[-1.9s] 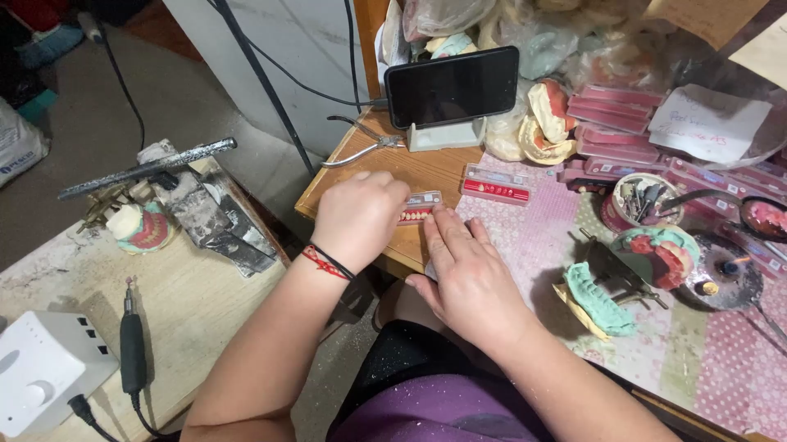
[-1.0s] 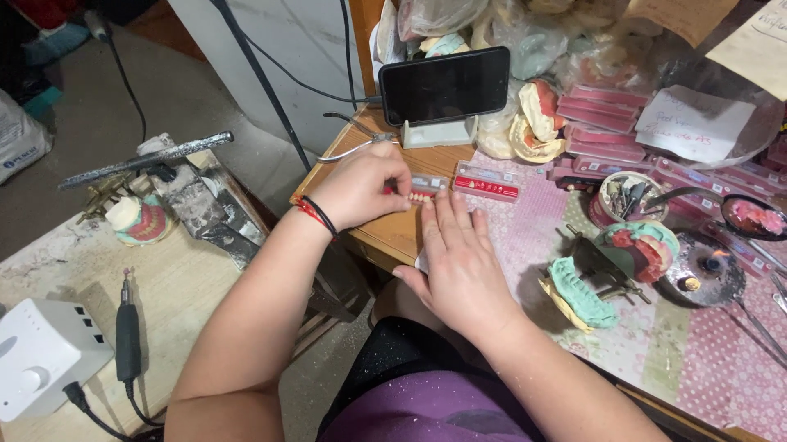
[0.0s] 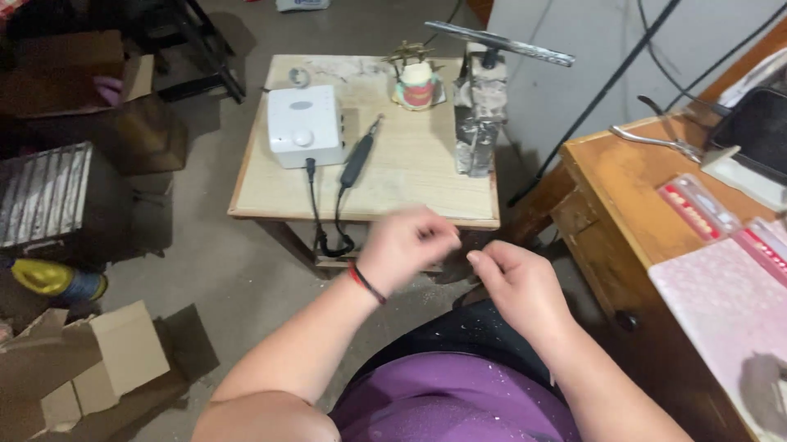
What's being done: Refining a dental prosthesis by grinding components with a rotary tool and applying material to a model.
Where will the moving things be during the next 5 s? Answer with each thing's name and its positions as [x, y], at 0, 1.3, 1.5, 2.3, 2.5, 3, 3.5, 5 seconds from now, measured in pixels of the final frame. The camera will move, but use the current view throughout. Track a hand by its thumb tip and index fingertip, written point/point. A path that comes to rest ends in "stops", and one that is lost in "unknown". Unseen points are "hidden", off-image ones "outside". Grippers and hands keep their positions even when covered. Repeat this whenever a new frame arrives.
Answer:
black rotary handpiece with pink bur: [359, 156] [476, 237] [476, 248] [492, 240] [495, 243] [488, 257] stops
small artificial tooth: [456, 231] hidden hidden hidden hidden [465, 224] [472, 229] [479, 231]
left hand: [454, 237]/[455, 231] [346, 159]/[349, 161] [348, 154]/[352, 154] [453, 227]/[458, 219] [457, 230]/[459, 224] [468, 226]/[468, 219] [476, 231]/[474, 228] [482, 231]/[476, 232]
right hand: [477, 256]/[477, 274] [471, 188]/[453, 204] [466, 198]/[454, 206] [449, 228]/[451, 239] [455, 230]/[454, 242] [457, 237]/[477, 252] [464, 244]/[484, 259] [473, 249]/[492, 257]

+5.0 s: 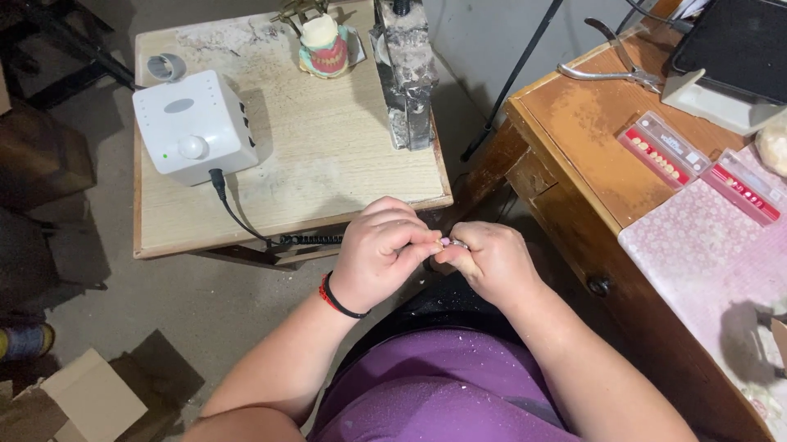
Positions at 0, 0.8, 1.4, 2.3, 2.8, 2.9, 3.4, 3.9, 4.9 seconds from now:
black rotary handpiece with pink bur: [459, 246] [461, 248] [465, 249] [461, 251] [463, 250] [464, 250] [465, 252] [481, 248] [484, 239]
small artificial tooth: [438, 241] [444, 243] [444, 247] [442, 248] [447, 249] [448, 250] [450, 250] [450, 240] hidden
left hand: [441, 241]/[434, 242] [449, 245]/[444, 244] [447, 246]/[442, 245] [447, 248]/[438, 250] [450, 251]/[447, 249] [451, 251]/[448, 250] [453, 251]/[449, 251] [451, 244]/[451, 239] [282, 159]/[284, 166]
right hand: [436, 255]/[459, 252] [441, 251]/[459, 263] [442, 253]/[467, 258] [441, 257]/[464, 261] [441, 259]/[462, 265] [442, 258]/[461, 264] [446, 258]/[462, 266] [455, 239]/[458, 256] [458, 249]/[475, 250]

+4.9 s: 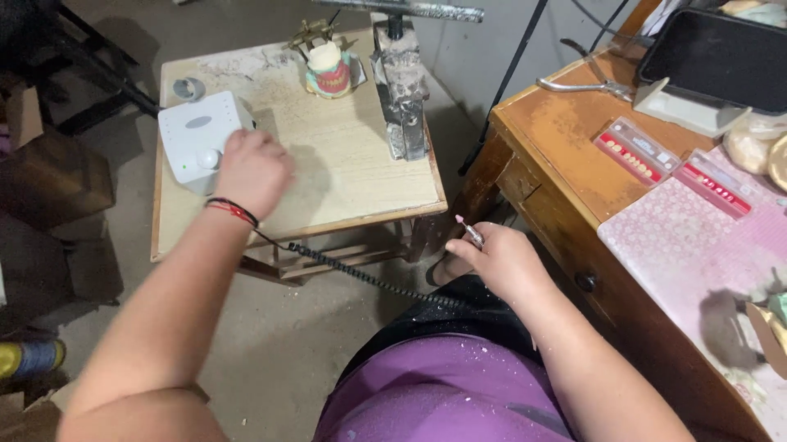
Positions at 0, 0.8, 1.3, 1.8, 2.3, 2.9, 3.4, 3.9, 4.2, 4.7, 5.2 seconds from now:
black rotary handpiece with pink bur: [475, 237] [446, 205] [292, 176] [294, 153] hidden hidden hidden hidden hidden hidden hidden
articulator with green dental casts and pink wax denture: hidden outside outside outside outside outside outside [759, 346] [760, 350] [744, 341] [735, 335]
left hand: [290, 169]/[292, 175] [437, 306]/[439, 295] [309, 208]/[304, 201] [302, 183]/[305, 172] [772, 273]/[765, 263] outside outside outside outside outside outside
right hand: [450, 246]/[467, 249] [396, 213]/[406, 197] [472, 293]/[434, 234] outside outside outside outside outside outside outside outside

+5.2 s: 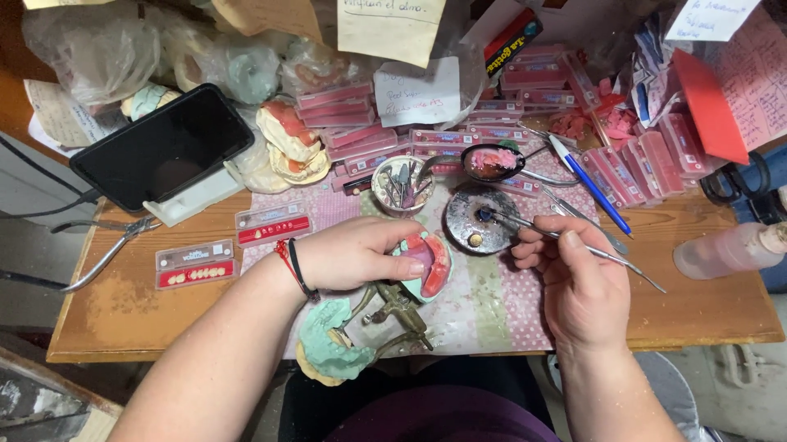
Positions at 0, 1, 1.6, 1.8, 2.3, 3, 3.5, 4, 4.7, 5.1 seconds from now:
metal wax spatula: [580, 247] [561, 245] [503, 300] [504, 301] [506, 305] [508, 314] [507, 310] [505, 317] [572, 214] [598, 217]
left hand: [422, 268]/[427, 244] [417, 271]/[429, 252] [416, 272]/[416, 266] [415, 272]/[411, 268] stops
right hand: [567, 235]/[540, 222] [566, 245]/[540, 228] [520, 312]/[500, 301] [520, 310]/[500, 301] [522, 310]/[502, 306] [525, 317]/[499, 307] [523, 314]/[501, 304] [517, 326]/[496, 310] [571, 211]/[551, 195] [601, 219]/[582, 207]

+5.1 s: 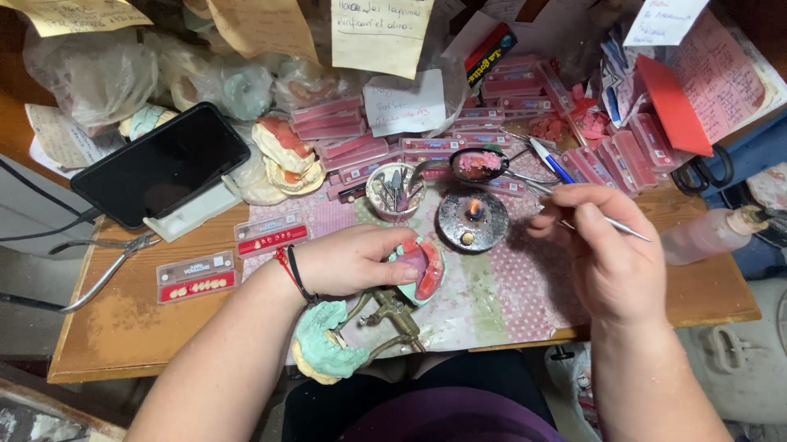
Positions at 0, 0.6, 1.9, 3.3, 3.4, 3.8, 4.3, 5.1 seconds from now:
articulator with green dental casts and pink wax denture: [379, 309] [355, 289] [333, 286] [383, 291] [384, 292] [392, 298] [397, 307] [402, 312]
metal wax spatula: [578, 205] [562, 254] [548, 251] stops
left hand: [418, 273]/[407, 268] [367, 233]/[366, 206] [311, 260]/[275, 222] [383, 282]/[354, 235] [383, 285]/[354, 237] [399, 291]/[372, 248] [415, 329]/[391, 252] [421, 328]/[399, 259]
right hand: [581, 207]/[563, 198] [549, 252]/[541, 246] [409, 237]/[400, 224] [380, 294]/[383, 271] [384, 293]/[386, 271] [413, 303]/[417, 286] [419, 308]/[425, 303] [425, 312]/[437, 308]

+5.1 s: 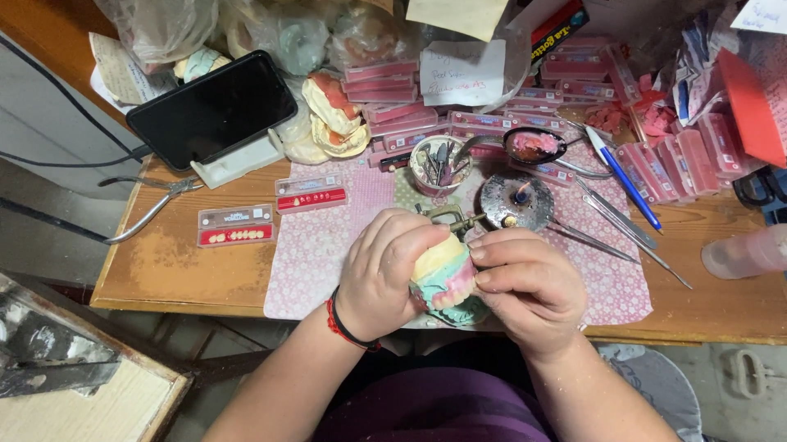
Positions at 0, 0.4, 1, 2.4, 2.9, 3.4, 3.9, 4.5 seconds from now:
articulator with green dental casts and pink wax denture: [446, 277] [448, 277] [448, 277] [445, 273] [418, 252] [432, 268] [439, 274] [442, 289]
left hand: [464, 296]/[449, 226] [466, 296]/[450, 225] [469, 301]/[452, 225] [459, 287]/[441, 218] [403, 215]/[384, 164] [440, 261]/[444, 196] [434, 352]/[454, 209] [460, 324]/[465, 251]
right hand: [466, 283]/[478, 281] [468, 280]/[477, 281] [467, 277]/[473, 282] [461, 276]/[469, 263] [447, 347]/[477, 292] [452, 335]/[474, 224] [452, 332]/[470, 230] [450, 349]/[467, 249]

